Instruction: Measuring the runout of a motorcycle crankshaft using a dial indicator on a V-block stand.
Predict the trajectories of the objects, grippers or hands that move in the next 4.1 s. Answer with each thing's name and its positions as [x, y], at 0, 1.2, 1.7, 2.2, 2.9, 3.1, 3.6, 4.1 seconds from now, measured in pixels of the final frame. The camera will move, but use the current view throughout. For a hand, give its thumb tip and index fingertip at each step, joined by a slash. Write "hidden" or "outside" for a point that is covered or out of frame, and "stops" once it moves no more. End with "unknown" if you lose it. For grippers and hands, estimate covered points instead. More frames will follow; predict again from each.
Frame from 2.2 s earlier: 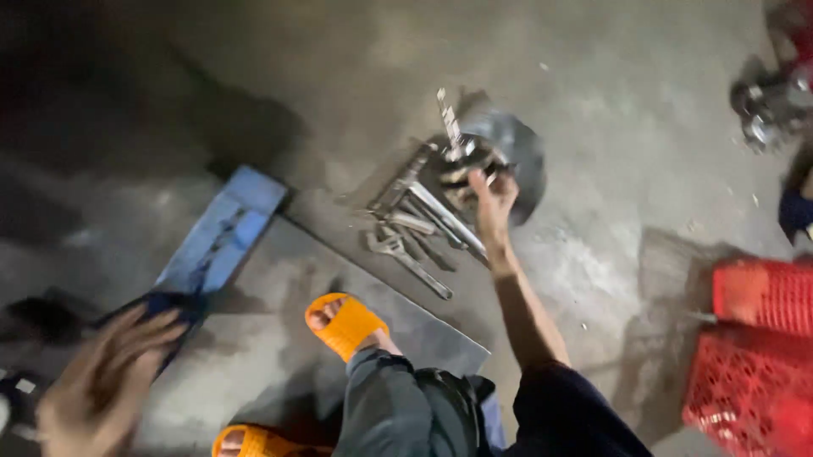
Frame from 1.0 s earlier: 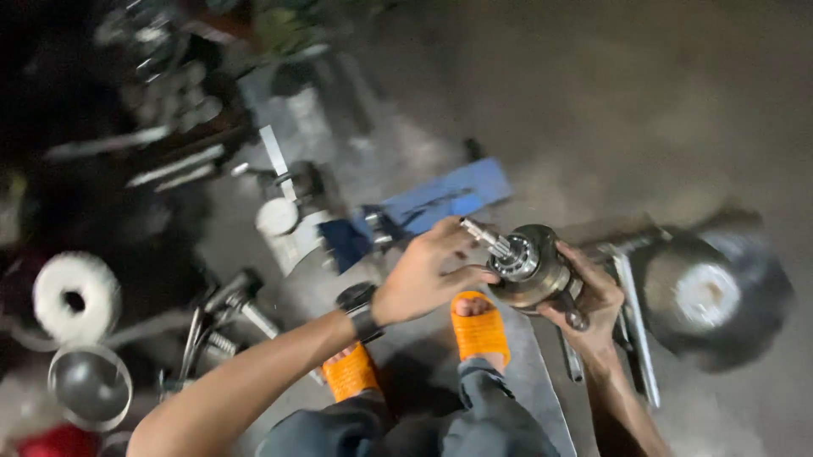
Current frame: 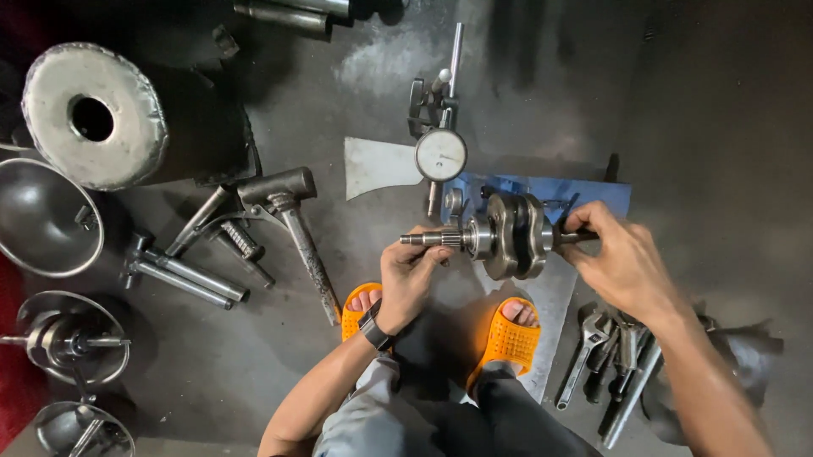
left hand: [450, 246]/[449, 257] [431, 270]/[436, 261] [431, 278]/[437, 270] stops
right hand: [564, 251]/[568, 229] [575, 221]/[568, 249] [571, 240]/[569, 228] [569, 230]/[563, 237] [573, 234]/[568, 238] [571, 247]/[571, 226] [574, 237]/[568, 232] [582, 227]/[570, 238]

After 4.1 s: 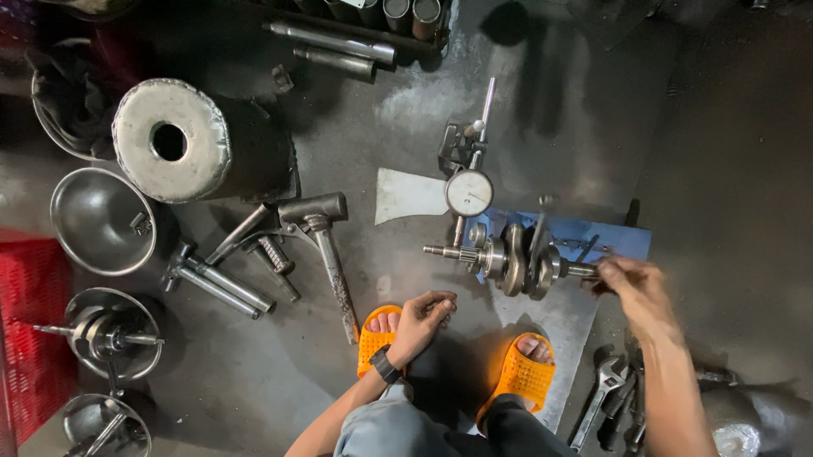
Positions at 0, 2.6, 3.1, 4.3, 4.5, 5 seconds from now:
steel motorcycle crankshaft with connecting rod: [525, 260] outside outside outside outside outside
left hand: [450, 302]/[456, 299] outside outside outside outside outside
right hand: [601, 268]/[589, 278] outside outside outside outside outside

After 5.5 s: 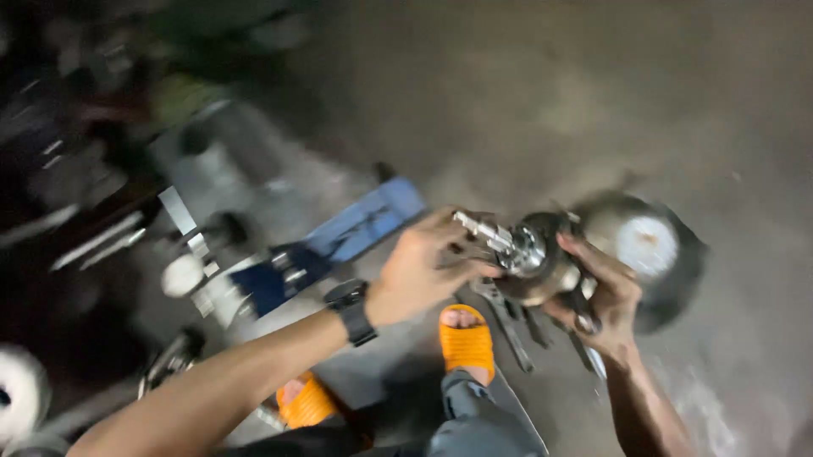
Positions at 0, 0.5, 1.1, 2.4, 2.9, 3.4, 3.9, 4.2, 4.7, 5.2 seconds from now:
steel motorcycle crankshaft with connecting rod: [539, 260] [218, 359] [236, 301] [280, 284] [281, 282] [283, 284] [290, 282] [286, 283] [274, 285] [235, 295]
left hand: [498, 273]/[486, 245] [144, 396]/[148, 378] [197, 338]/[198, 331] [263, 351]/[274, 343] [263, 350]/[275, 344] [264, 349]/[278, 344] [265, 350]/[279, 343] [266, 350]/[280, 344] [236, 344]/[243, 332] [212, 323]/[216, 330]
right hand: [539, 307]/[563, 245] [290, 371]/[253, 272] [280, 283]/[270, 270] [308, 256]/[312, 269] [311, 257]/[311, 259] [319, 270]/[308, 253] [325, 259]/[318, 252] [322, 259]/[311, 250] [309, 268]/[295, 242] [267, 277]/[259, 272]

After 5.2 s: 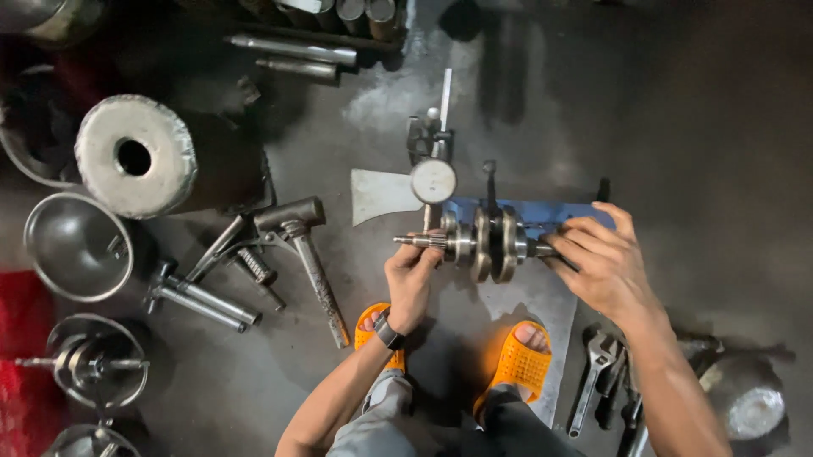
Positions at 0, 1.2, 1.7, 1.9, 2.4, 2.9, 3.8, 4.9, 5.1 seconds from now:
steel motorcycle crankshaft with connecting rod: [493, 244] [740, 378] outside outside outside [795, 379] [498, 259] stops
left hand: [441, 249]/[440, 259] outside [689, 297]/[690, 263] [505, 211]/[530, 190] [661, 326]/[668, 306] [785, 395]/[792, 356] [445, 266]/[446, 271] [431, 305]/[428, 293] [434, 315]/[434, 307]
right hand: [546, 252]/[549, 245] outside/[740, 349] outside outside outside [739, 409]/[807, 356] [547, 275]/[547, 256] [569, 249]/[564, 273] [566, 253]/[562, 269]

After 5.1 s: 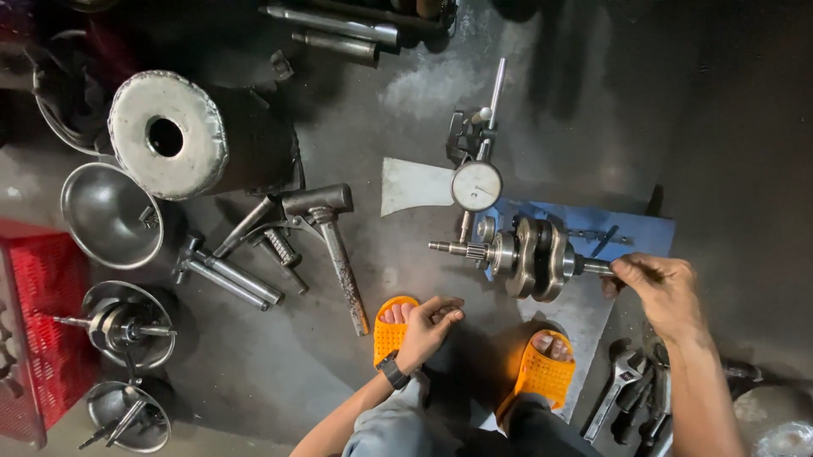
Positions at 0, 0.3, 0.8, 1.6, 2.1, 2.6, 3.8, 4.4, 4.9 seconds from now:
left hand: [463, 312]/[462, 303] [463, 307]/[465, 301] [460, 306]/[463, 303] [459, 305]/[462, 304] [458, 305]/[463, 303] [458, 305]/[462, 303] [458, 305]/[462, 303] [454, 177]/[424, 122] [456, 156]/[454, 96]
right hand: [613, 264]/[606, 280] [611, 275]/[609, 266] [617, 268]/[619, 269] [616, 278]/[613, 247] [616, 276]/[614, 265] [626, 270]/[612, 260] [622, 271]/[621, 271] [606, 295]/[616, 251] [630, 261]/[612, 263]

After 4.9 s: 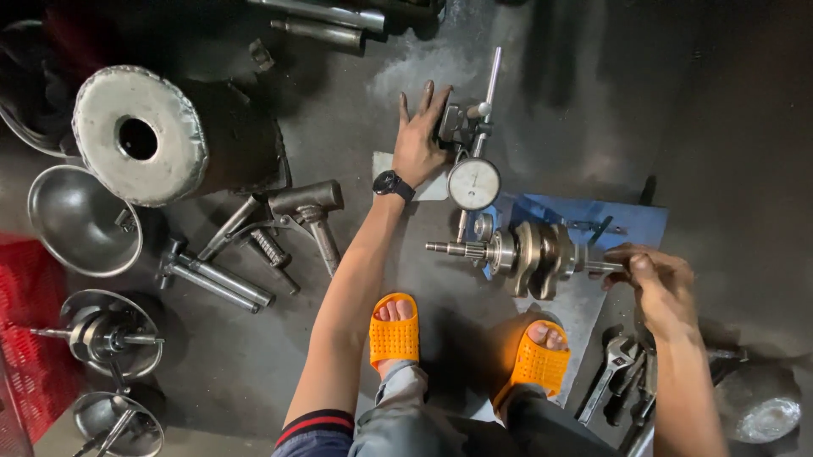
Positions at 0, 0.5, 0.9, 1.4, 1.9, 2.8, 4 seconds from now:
right hand: [630, 257]/[611, 258] [631, 254]/[610, 264] [615, 272]/[616, 260] [632, 260]/[610, 253] [617, 271]/[618, 264] [626, 258]/[611, 267] [614, 279]/[618, 263]

